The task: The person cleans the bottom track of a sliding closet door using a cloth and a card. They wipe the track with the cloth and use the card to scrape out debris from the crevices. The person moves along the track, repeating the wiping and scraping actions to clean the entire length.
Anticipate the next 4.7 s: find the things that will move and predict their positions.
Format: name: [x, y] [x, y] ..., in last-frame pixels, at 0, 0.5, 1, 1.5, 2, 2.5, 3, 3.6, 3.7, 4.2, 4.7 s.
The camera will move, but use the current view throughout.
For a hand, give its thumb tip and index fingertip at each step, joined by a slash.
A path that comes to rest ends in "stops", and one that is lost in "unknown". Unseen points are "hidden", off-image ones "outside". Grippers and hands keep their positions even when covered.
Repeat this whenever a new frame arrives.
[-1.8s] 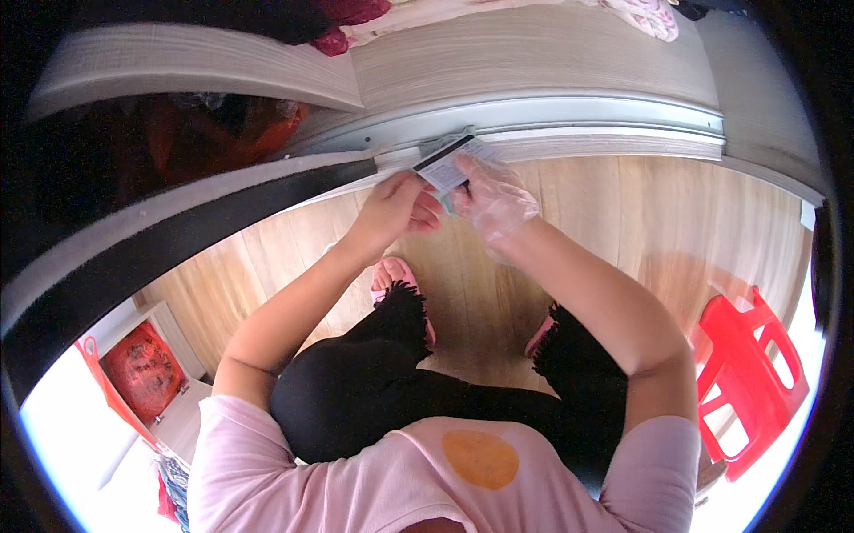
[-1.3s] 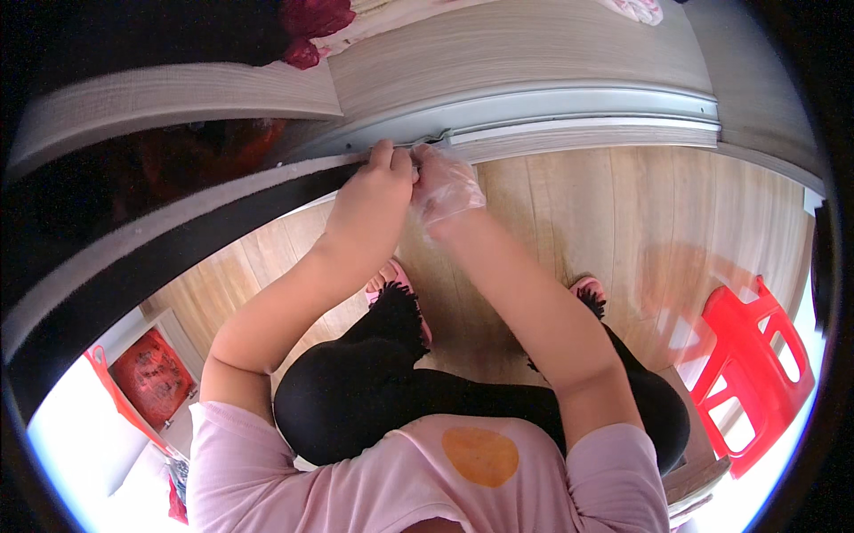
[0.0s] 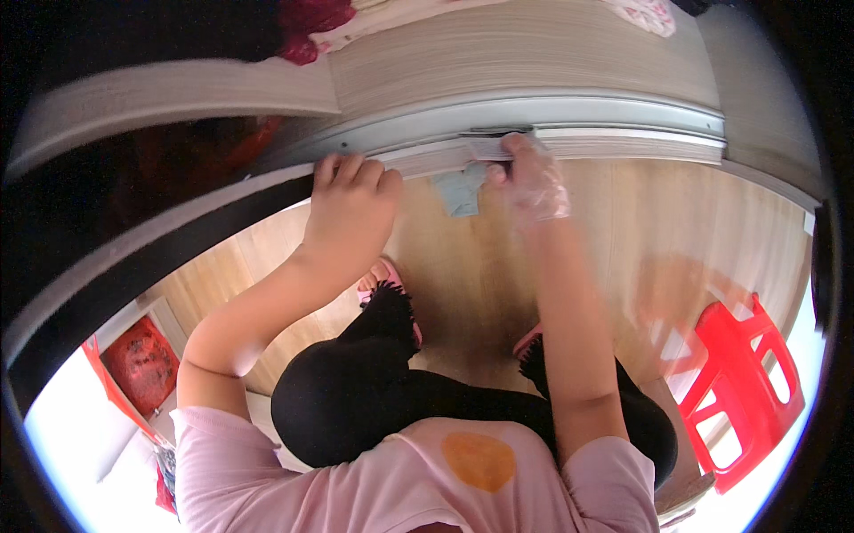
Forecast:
gray-green cleaning cloth: [467, 180] [507, 175] [600, 170] [672, 172] [683, 188] [656, 190] [670, 180] [655, 182] [639, 178] [641, 179] [647, 177]
plastic card with black stripe: [491, 148] [525, 136] [623, 128] [695, 140] [690, 160] [639, 270] [688, 159] [702, 154] [687, 149] [692, 150] [699, 150]
left hand: [384, 200]/[389, 186] [492, 148]/[495, 123] [502, 156]/[508, 142] [537, 188]/[538, 178] [637, 206]/[635, 198] [691, 154]/[699, 144] [655, 130]/[665, 132] [609, 131]/[618, 133] [606, 130]/[615, 133] [611, 129]/[618, 134] [615, 120]/[623, 125]
right hand: [507, 138]/[497, 144] [541, 129]/[536, 139] [626, 119]/[628, 124] [693, 125]/[694, 132] [687, 152]/[679, 163] [646, 260]/[637, 258] [692, 152]/[683, 158] [696, 143]/[694, 144] [692, 144]/[689, 144] [686, 154]/[701, 158] [689, 147]/[695, 158]

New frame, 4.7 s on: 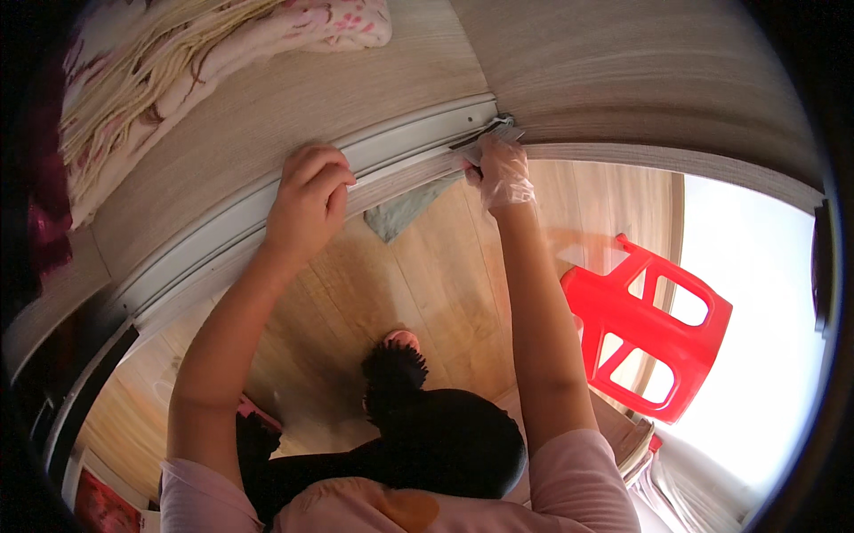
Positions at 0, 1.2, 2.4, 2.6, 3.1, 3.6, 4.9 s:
gray-green cleaning cloth: [414, 204] [403, 206] [408, 209] [410, 208] [435, 193] [492, 153] [473, 191]
plastic card with black stripe: [480, 143] [486, 151] [483, 146] [479, 146] [481, 230] [453, 251] [488, 211]
left hand: [334, 176]/[341, 180] [335, 179]/[340, 181] [335, 183]/[337, 184] [335, 179]/[338, 182] [373, 165]/[382, 156] [500, 119]/[499, 100] [475, 170]/[484, 150]
right hand: [466, 145]/[478, 152] [488, 141]/[491, 144] [487, 133]/[485, 141] [486, 129]/[482, 140] [477, 218]/[471, 230] [450, 240]/[445, 246] [474, 210]/[476, 195]

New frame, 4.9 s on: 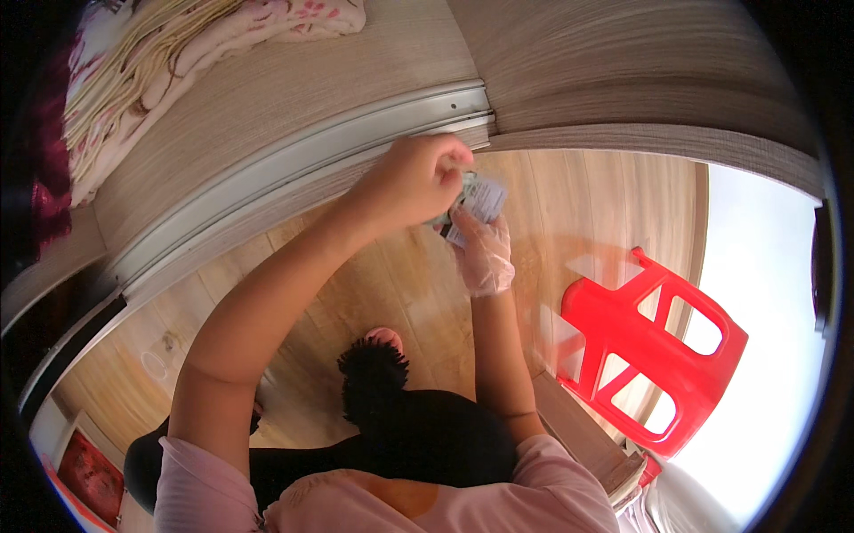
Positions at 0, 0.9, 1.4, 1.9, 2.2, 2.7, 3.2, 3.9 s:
gray-green cleaning cloth: [460, 187] [409, 198] stops
plastic card with black stripe: [472, 208] [470, 208] [466, 216] [445, 214] [403, 210] [411, 213] [415, 211] [485, 158]
left hand: [452, 161]/[464, 140] [465, 125]/[465, 123] [453, 126]/[455, 120] [328, 287]/[326, 282] [134, 381]/[134, 379] [156, 358]/[155, 358] [173, 319]/[181, 303] [473, 144]/[461, 145]
right hand: [455, 205]/[460, 190] [467, 211]/[470, 196] [456, 217]/[453, 204] [437, 221]/[432, 206] [391, 218]/[388, 198] [402, 213]/[395, 200] [402, 226]/[400, 208] [492, 156]/[470, 145]

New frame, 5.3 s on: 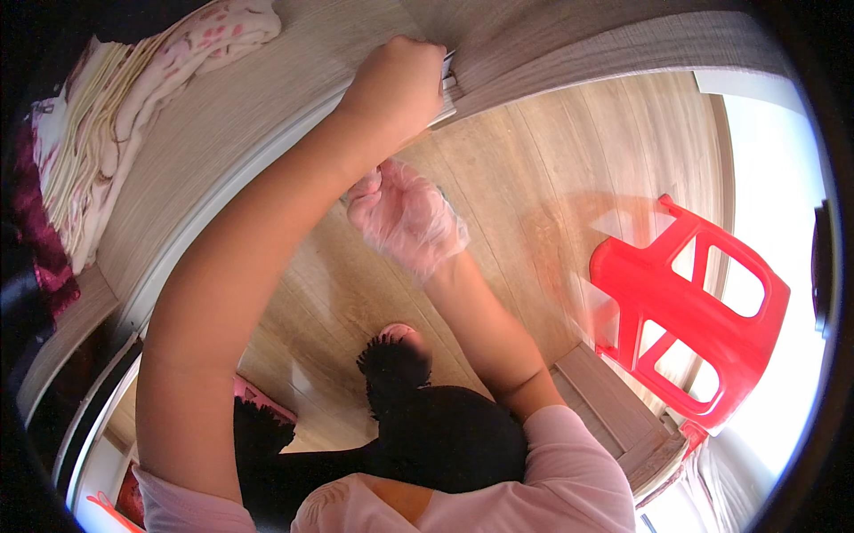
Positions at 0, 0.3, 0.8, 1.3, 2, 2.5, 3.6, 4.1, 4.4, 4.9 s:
gray-green cleaning cloth: [374, 205] [374, 205] [374, 205] [374, 205] [374, 205] [374, 205] [374, 205] [374, 205] [374, 205] [395, 183]
plastic card with black stripe: [447, 61] [453, 53] [385, 88] [450, 178] [429, 137] [292, 229] [251, 379] [321, 321] [325, 310] [327, 310]
white sliding closet door: [93, 413] [93, 413] [93, 413] [93, 413] [93, 413] [93, 413] [74, 474] [69, 475] [76, 445] [76, 445]
left hand: [435, 71]/[430, 69] [443, 74]/[433, 73] [393, 71]/[394, 79] [414, 93]/[415, 83] [254, 180]/[264, 171] [197, 357]/[197, 351] [114, 374]/[109, 354] [121, 377]/[107, 357] [133, 356]/[118, 343] [134, 354]/[124, 343]
right hand: [383, 155]/[369, 155] [392, 161]/[379, 165] [424, 155]/[405, 154] [458, 183]/[456, 161] [447, 150]/[443, 136] [361, 206]/[351, 192] [293, 348]/[285, 339] [349, 307]/[349, 287] [346, 297]/[353, 281] [429, 195]/[436, 179]

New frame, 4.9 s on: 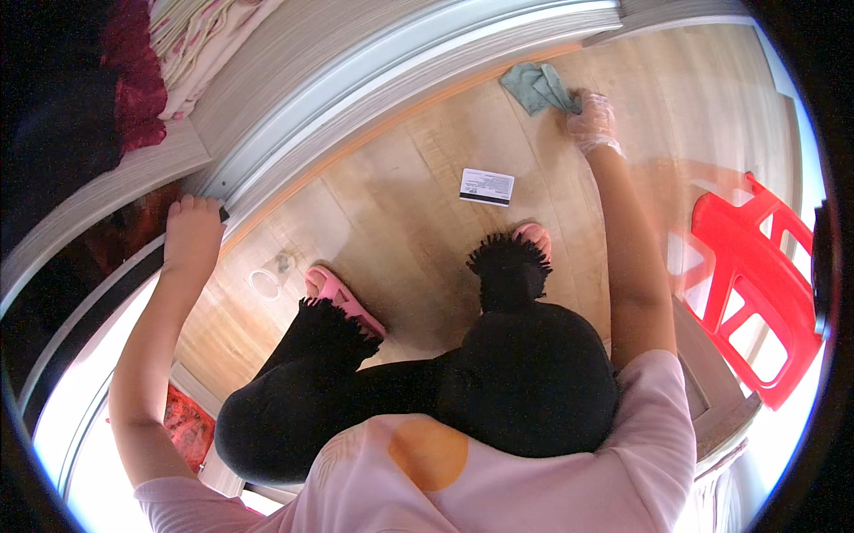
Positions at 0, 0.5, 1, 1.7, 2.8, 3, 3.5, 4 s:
gray-green cleaning cloth: [543, 89] [489, 148] [470, 188] [262, 189] [475, 101] [398, 177] [283, 250] [264, 266]
white sliding closet door: [100, 346] [100, 346] [100, 346] [100, 346] [100, 346] [100, 346] [83, 362] [75, 373]
left hand: [221, 225]/[210, 210] [439, 146]/[454, 164] [451, 176]/[467, 160] [347, 275]/[354, 266] [192, 239]/[182, 224] [192, 243]/[179, 224] [221, 225]/[207, 212] [197, 236]/[189, 219]
right hand: [571, 107]/[576, 96] [492, 187]/[488, 171] [483, 178]/[478, 157] [296, 216]/[278, 214] [468, 76]/[468, 65] [373, 161]/[372, 155] [262, 249]/[263, 229] [245, 254]/[253, 253]

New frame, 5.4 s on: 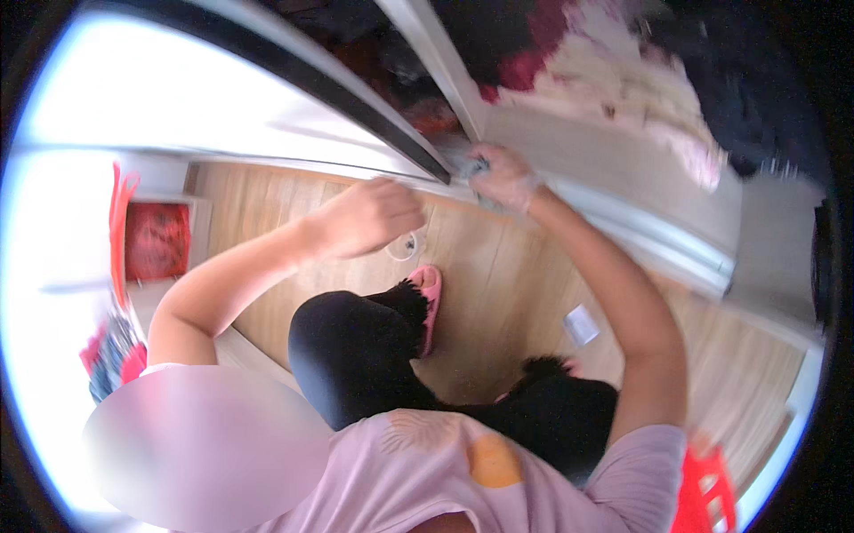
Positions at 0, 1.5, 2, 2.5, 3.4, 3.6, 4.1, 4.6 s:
gray-green cleaning cloth: [480, 180] [567, 165] [711, 277] [758, 327] hidden hidden [399, 174] [427, 206]
white sliding closet door: [200, 100] [283, 110] [453, 56] [615, 50] [295, 196] [276, 206] [190, 213] [221, 166]
left hand: [406, 225]/[414, 219] [468, 223]/[466, 177] [470, 225]/[468, 177] [476, 220]/[472, 176] [465, 221]/[470, 179] [461, 219]/[469, 179] [446, 214]/[441, 178] [440, 208]/[438, 171]
right hand: [471, 181]/[470, 157] [531, 161]/[555, 147] [696, 228]/[718, 233] [764, 272]/[771, 280] [402, 140]/[397, 111] [401, 142]/[394, 112] [398, 177]/[387, 140] [431, 204]/[426, 154]

